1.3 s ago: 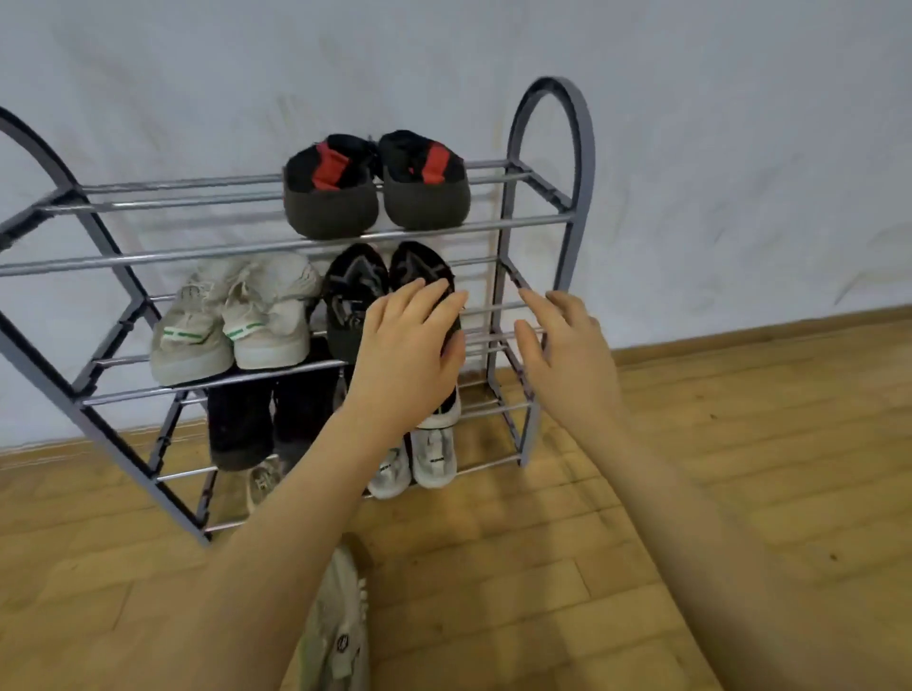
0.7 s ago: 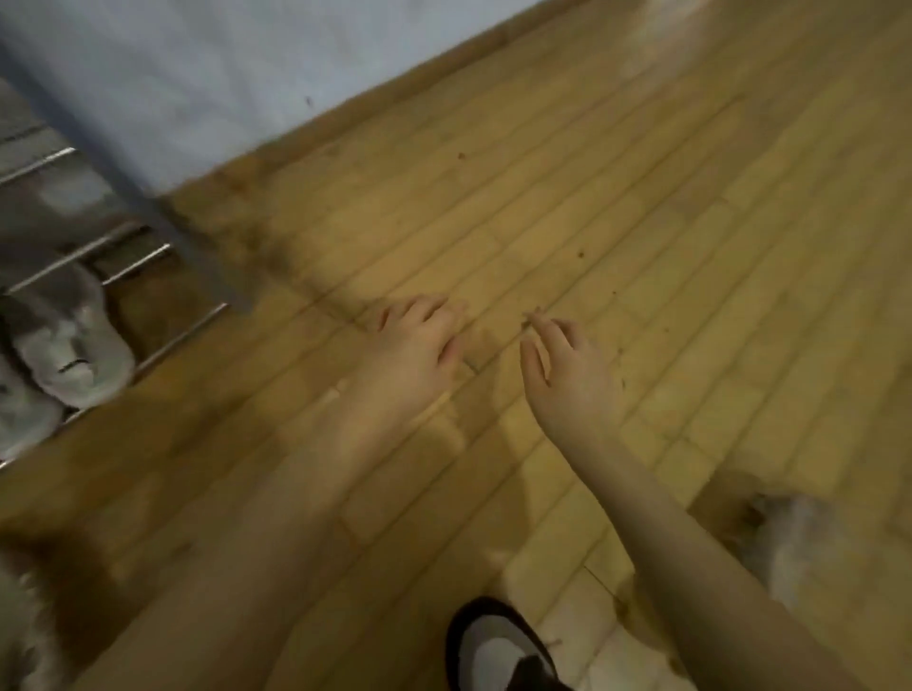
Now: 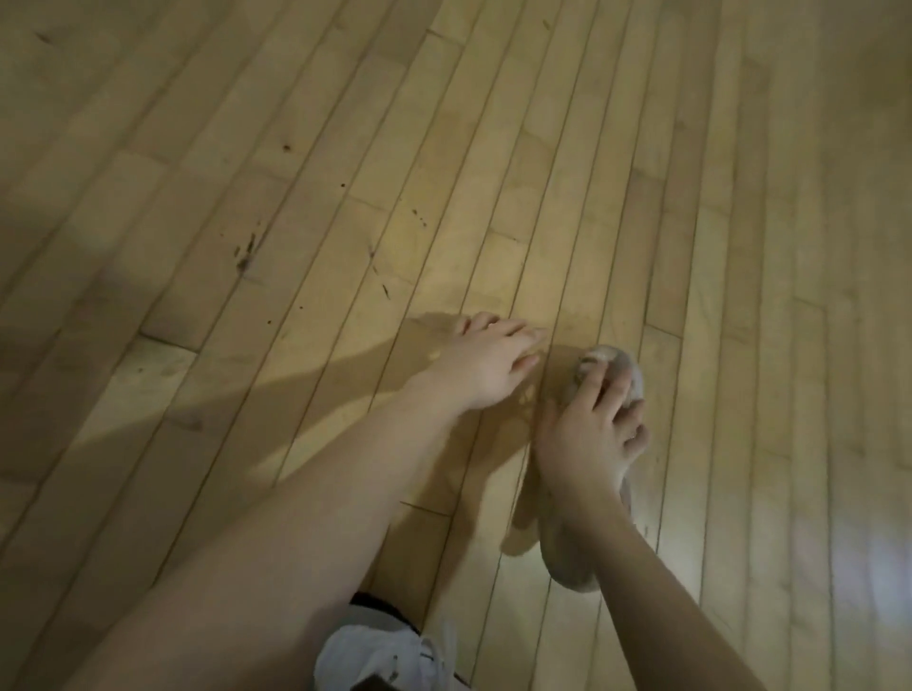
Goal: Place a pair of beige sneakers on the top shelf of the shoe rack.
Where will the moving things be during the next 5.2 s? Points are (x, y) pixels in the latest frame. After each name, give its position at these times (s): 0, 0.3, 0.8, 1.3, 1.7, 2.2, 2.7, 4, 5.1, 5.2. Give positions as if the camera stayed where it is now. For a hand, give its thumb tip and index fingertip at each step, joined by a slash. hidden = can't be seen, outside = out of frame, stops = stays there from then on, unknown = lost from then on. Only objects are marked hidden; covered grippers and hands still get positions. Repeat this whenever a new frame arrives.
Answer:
beige sneaker with green markings: (587, 470) (585, 469) (485, 431) (267, 453) (267, 460) outside outside hidden outside outside
left hand: (537, 349)/(547, 322) (556, 378)/(572, 346) (401, 382)/(402, 340) (253, 441)/(216, 367) (291, 452)/(297, 372) outside outside outside outside outside
right hand: (557, 398)/(608, 363) (576, 405)/(587, 368) (430, 400)/(427, 348) (277, 465)/(278, 367) (321, 485)/(318, 393) (16, 600)/outside outside outside outside outside

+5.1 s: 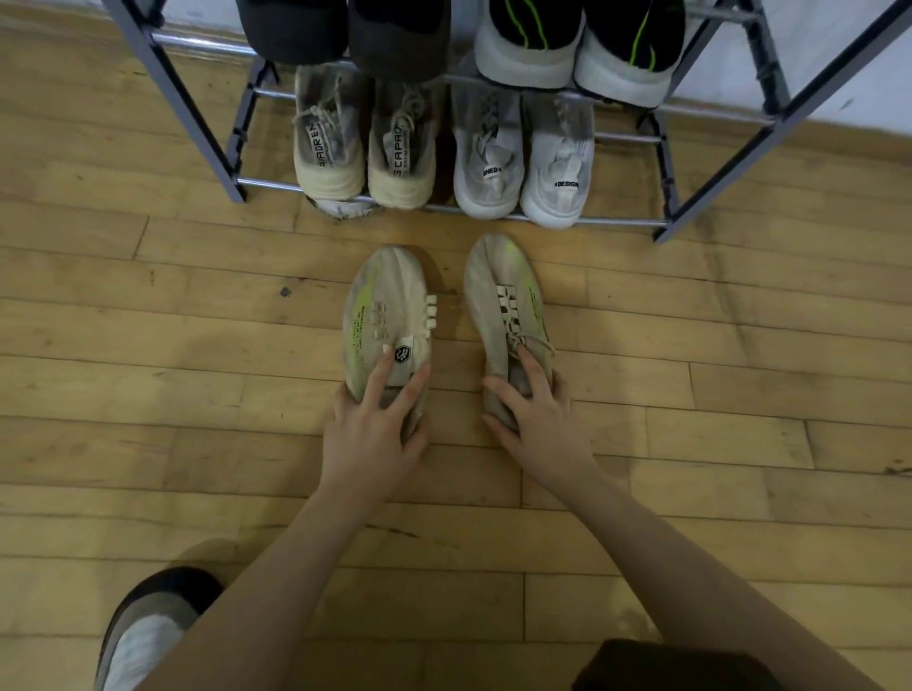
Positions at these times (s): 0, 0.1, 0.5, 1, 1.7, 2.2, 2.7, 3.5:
beige sneaker with green markings: (509, 328) (511, 327) (671, 282) outside hidden hidden hidden hidden
beige sneaker with green markings: (388, 336) (393, 331) (546, 264) outside hidden hidden hidden hidden
left hand: (428, 428)/(426, 365) (432, 413)/(429, 357) (571, 369)/(575, 304) outside unknown
right hand: (487, 416)/(487, 379) (488, 407)/(491, 373) (610, 362)/(622, 322) outside unknown

